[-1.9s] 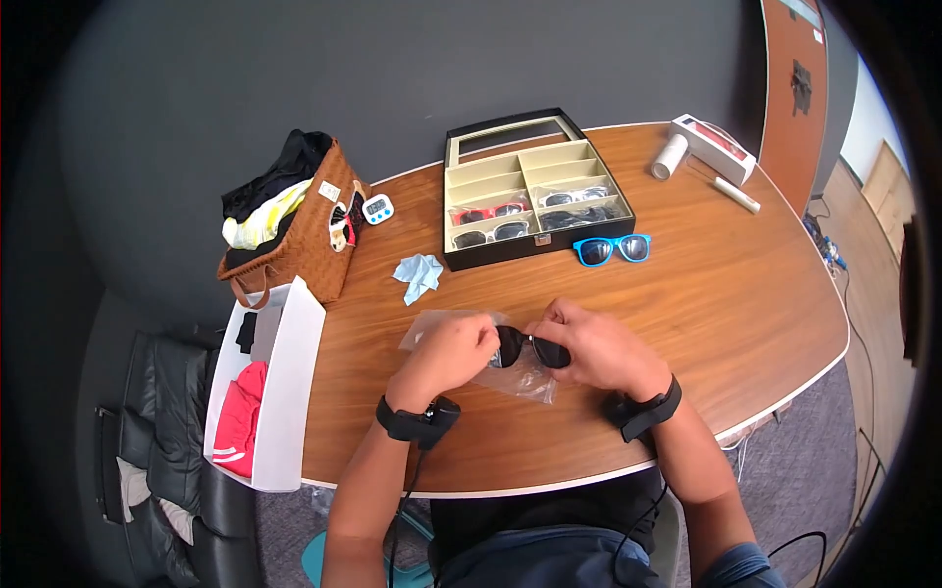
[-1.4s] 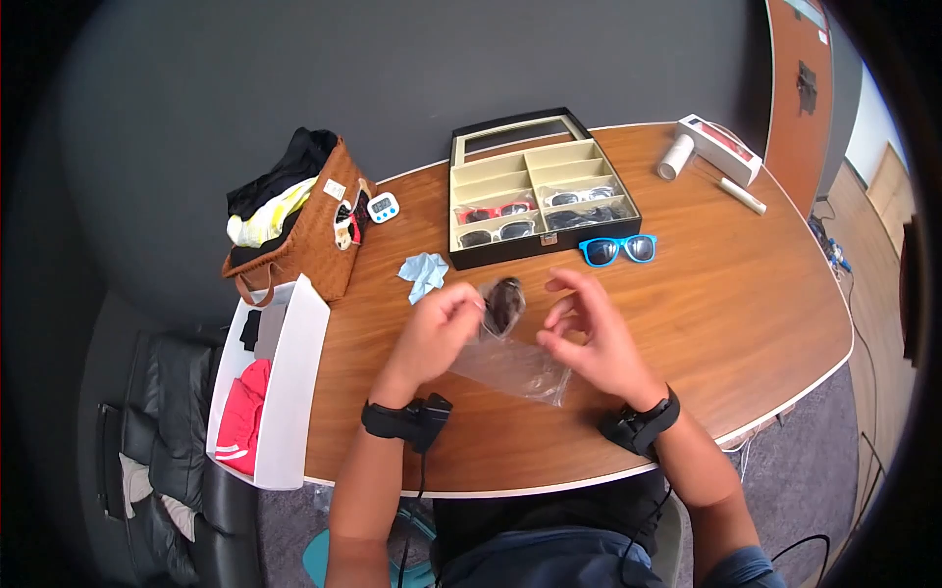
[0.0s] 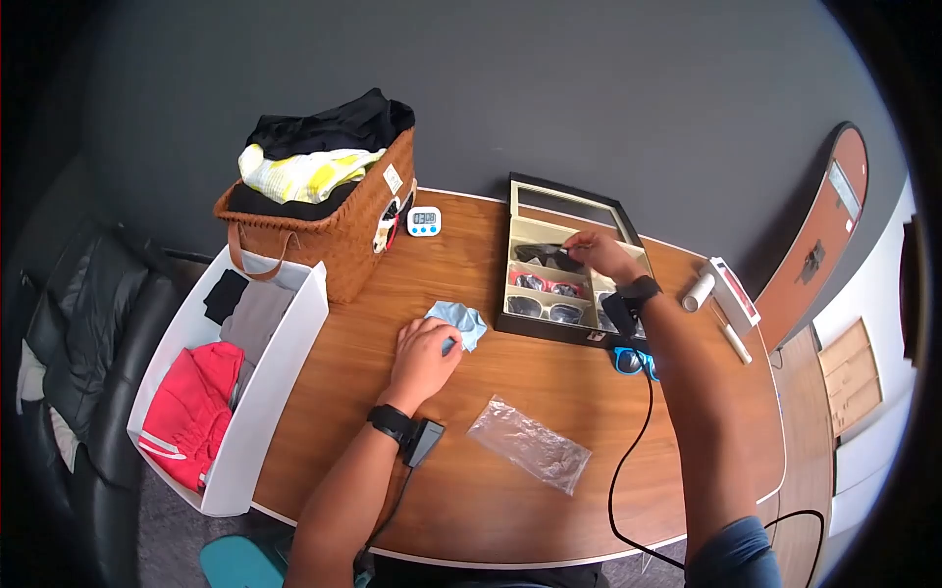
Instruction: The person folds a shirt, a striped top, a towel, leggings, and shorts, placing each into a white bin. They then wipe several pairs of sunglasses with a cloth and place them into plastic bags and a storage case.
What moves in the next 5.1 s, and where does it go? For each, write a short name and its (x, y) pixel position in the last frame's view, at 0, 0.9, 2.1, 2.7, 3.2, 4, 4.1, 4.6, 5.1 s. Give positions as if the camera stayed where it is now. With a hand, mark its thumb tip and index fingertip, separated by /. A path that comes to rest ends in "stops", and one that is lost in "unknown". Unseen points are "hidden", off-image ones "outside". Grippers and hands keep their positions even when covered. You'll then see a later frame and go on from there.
blue sunglasses: (636, 362) (640, 364) (565, 414) (598, 400) (564, 442) (574, 438) (581, 437) (564, 434) (580, 420)
light blue cleaning cloth: (458, 323) (464, 335) (584, 393) (618, 407) (584, 400) (568, 416) (577, 416) (587, 424) (589, 421)
left hand: (458, 344)/(454, 342) (462, 350)/(459, 339) (561, 398)/(562, 387) (600, 428)/(599, 419) (559, 400)/(568, 389) (555, 407)/(567, 390) (557, 410)/(571, 394) (575, 433)/(578, 419) (578, 452)/(585, 445)
right hand: (571, 248)/(564, 245) (652, 368)/(652, 342) (573, 425)/(573, 415) (631, 396)/(622, 392) (588, 455)/(587, 443) (592, 461)/(596, 442) (594, 440)/(592, 427) (580, 437)/(574, 469) (600, 424)/(576, 448)

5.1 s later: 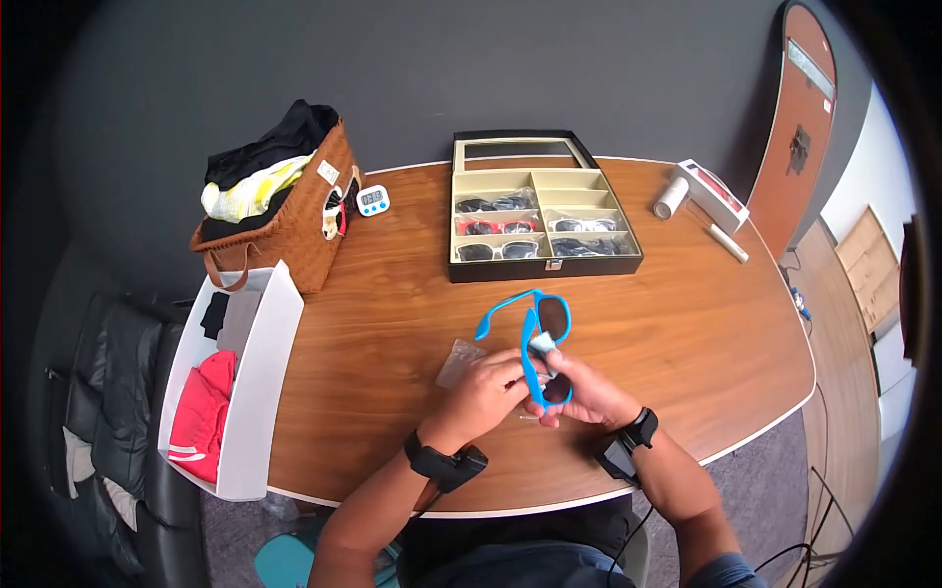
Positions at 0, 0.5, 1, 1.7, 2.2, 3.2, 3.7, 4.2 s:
blue sunglasses: (545, 350) (561, 319) (525, 345) (551, 324) (552, 324) (509, 359) (482, 347) (488, 370)
clear plastic bag: (465, 365) (465, 365) (465, 365) (465, 365) (458, 353) (478, 348) (478, 345) (497, 370)
light blue cleaning cloth: (540, 347) (444, 296) (398, 273) stops
left hand: (534, 381)/(540, 372) (421, 300)/(420, 293) (523, 367)/(521, 364) (520, 360)/(515, 366) (497, 381)/(486, 379) (496, 357)/(491, 362) (467, 331)/(464, 342) (532, 393)/(526, 392)
right hand: (547, 348)/(530, 378) (577, 314)/(549, 340) (544, 341)/(522, 370) (556, 348)/(548, 341) (554, 361)/(549, 335) (532, 389)/(528, 336) (527, 367)/(522, 333) (548, 337)/(509, 351)

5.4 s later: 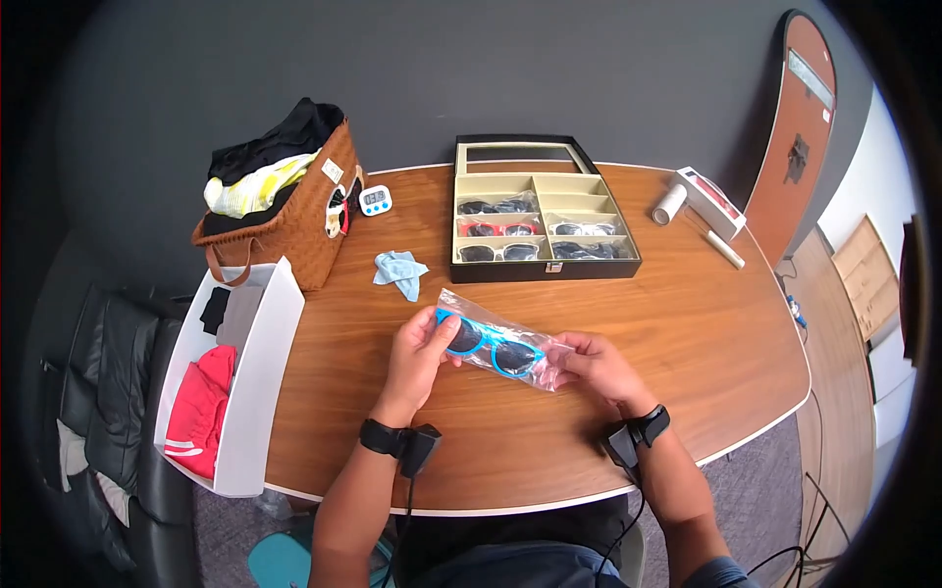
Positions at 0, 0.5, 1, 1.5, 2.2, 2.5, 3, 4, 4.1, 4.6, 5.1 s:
blue sunglasses: (490, 344) (513, 332) (602, 190) (570, 202) (562, 207) stops
clear plastic bag: (497, 341) (513, 326) (603, 190) (571, 202) stops
left hand: (456, 319)/(462, 318) (473, 322)/(479, 317) (467, 319)/(480, 326) (469, 317)/(483, 330) unknown
right hand: (550, 358)/(538, 344) (576, 317)/(559, 321) (641, 179)/(632, 186) (586, 202)/(590, 187) (542, 191)/(542, 185) (533, 210)/(531, 207) (530, 197)/(532, 195) (486, 276)/(483, 258) (506, 280)/(503, 263) (517, 273)/(517, 263) (514, 278)/(514, 268)

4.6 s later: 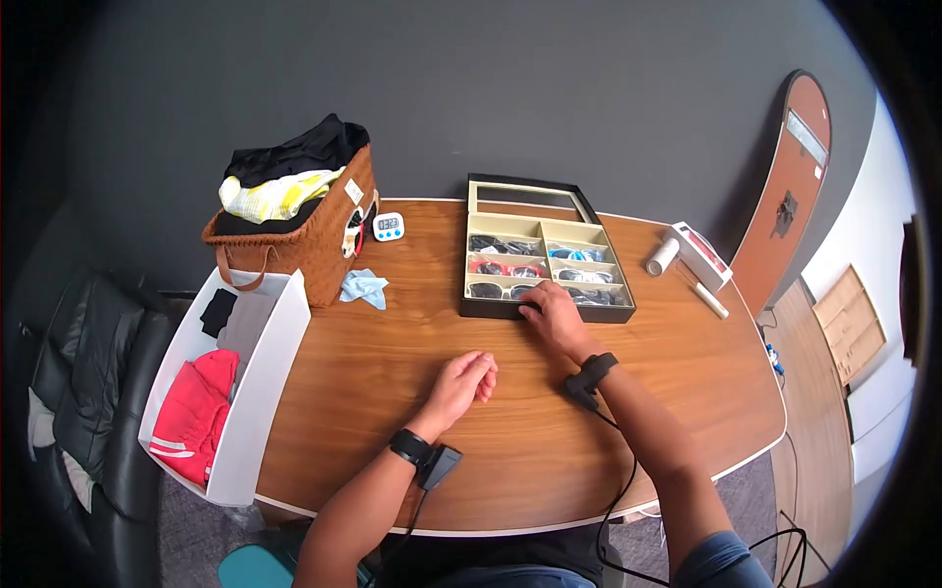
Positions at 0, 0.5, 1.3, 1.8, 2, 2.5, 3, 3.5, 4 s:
dark round-lens sunglasses: (593, 297) (593, 297) (581, 295) (584, 274) (557, 279) (512, 365) (510, 367) (528, 371) (654, 296)
clear plastic bag: (598, 297) (598, 297) (585, 296) (586, 275) (561, 280) (521, 365) (527, 367) (532, 369) (518, 365)
right hand: (525, 311)/(526, 302) (522, 316)/(523, 307) (615, 297)/(623, 297) (623, 251)/(620, 258) (624, 264)/(622, 270) (567, 373)/(563, 369) (568, 376)/(559, 370) (570, 366)/(567, 372) (674, 321)/(671, 322)

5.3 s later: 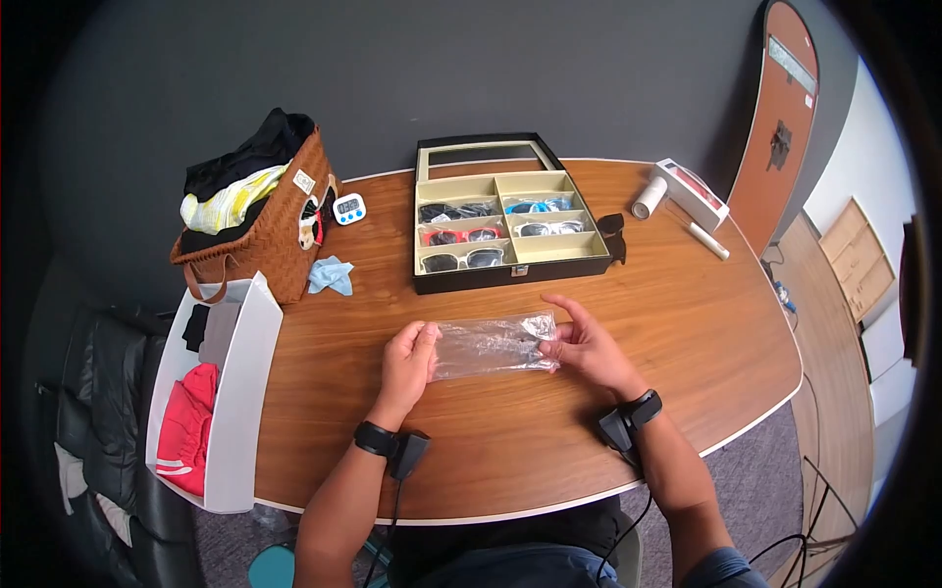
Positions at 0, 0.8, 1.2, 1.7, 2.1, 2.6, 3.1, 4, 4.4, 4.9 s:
clear plastic bag: (492, 345) (673, 268) stops
white sunglasses: (549, 228) (549, 228) (549, 228) (542, 221) (486, 317) (495, 339) (505, 357) (630, 247) stops
clear plastic bag: (546, 226) (546, 226) (546, 226) (535, 219) (481, 315) (496, 336) (493, 354) (478, 332) (498, 353) (505, 365)
left hand: (433, 326)/(441, 340) (436, 327)/(450, 343) (438, 327)/(451, 346) (440, 328)/(451, 346) (445, 327)/(454, 319) (439, 325)/(458, 332) (442, 328)/(461, 334) (421, 317)/(439, 325) (442, 327)/(463, 335) (460, 340)/(469, 343)
right hand: (544, 348)/(542, 306) (697, 286)/(696, 285) (622, 241)/(624, 236) (555, 213)/(558, 211) (511, 295)/(512, 293) (562, 326)/(554, 322) (546, 358)/(540, 354) (669, 280)/(668, 271) (637, 292)/(636, 278) (550, 375)/(538, 360)

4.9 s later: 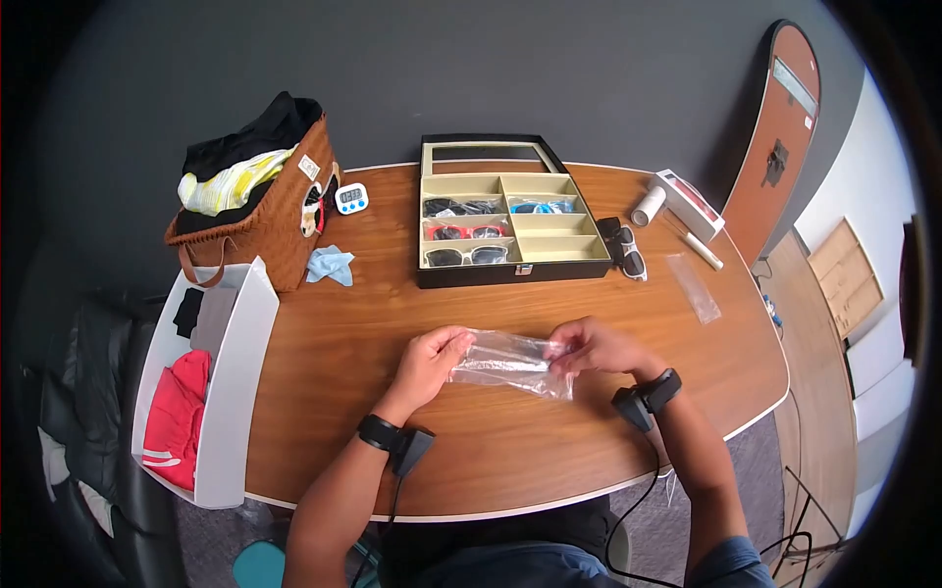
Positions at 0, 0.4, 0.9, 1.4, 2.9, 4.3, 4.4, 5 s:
blue sunglasses: (540, 207) (540, 207) (540, 207) (540, 207) (512, 196) (485, 333) (486, 335) (492, 341)
clear plastic bag: (545, 206) (545, 206) (545, 206) (545, 206) (514, 197) (495, 329) (496, 329) (502, 336)
clear plastic bag: (511, 362) (504, 339) (528, 346) (690, 282) hidden (690, 280) stops
left hand: (467, 335)/(475, 339) (453, 325)/(461, 328) (459, 329)/(468, 339) (454, 325)/(466, 343) (459, 324)/(460, 318) (442, 318)/(453, 316) (442, 318)/(453, 317) (449, 321)/(460, 322)
right hand: (553, 373)/(542, 358) (558, 353)/(563, 300) (590, 333)/(582, 330) (717, 295)/(715, 292) (533, 202)/(532, 199) (555, 332)/(562, 323) (556, 331)/(564, 325) (551, 340)/(536, 327)

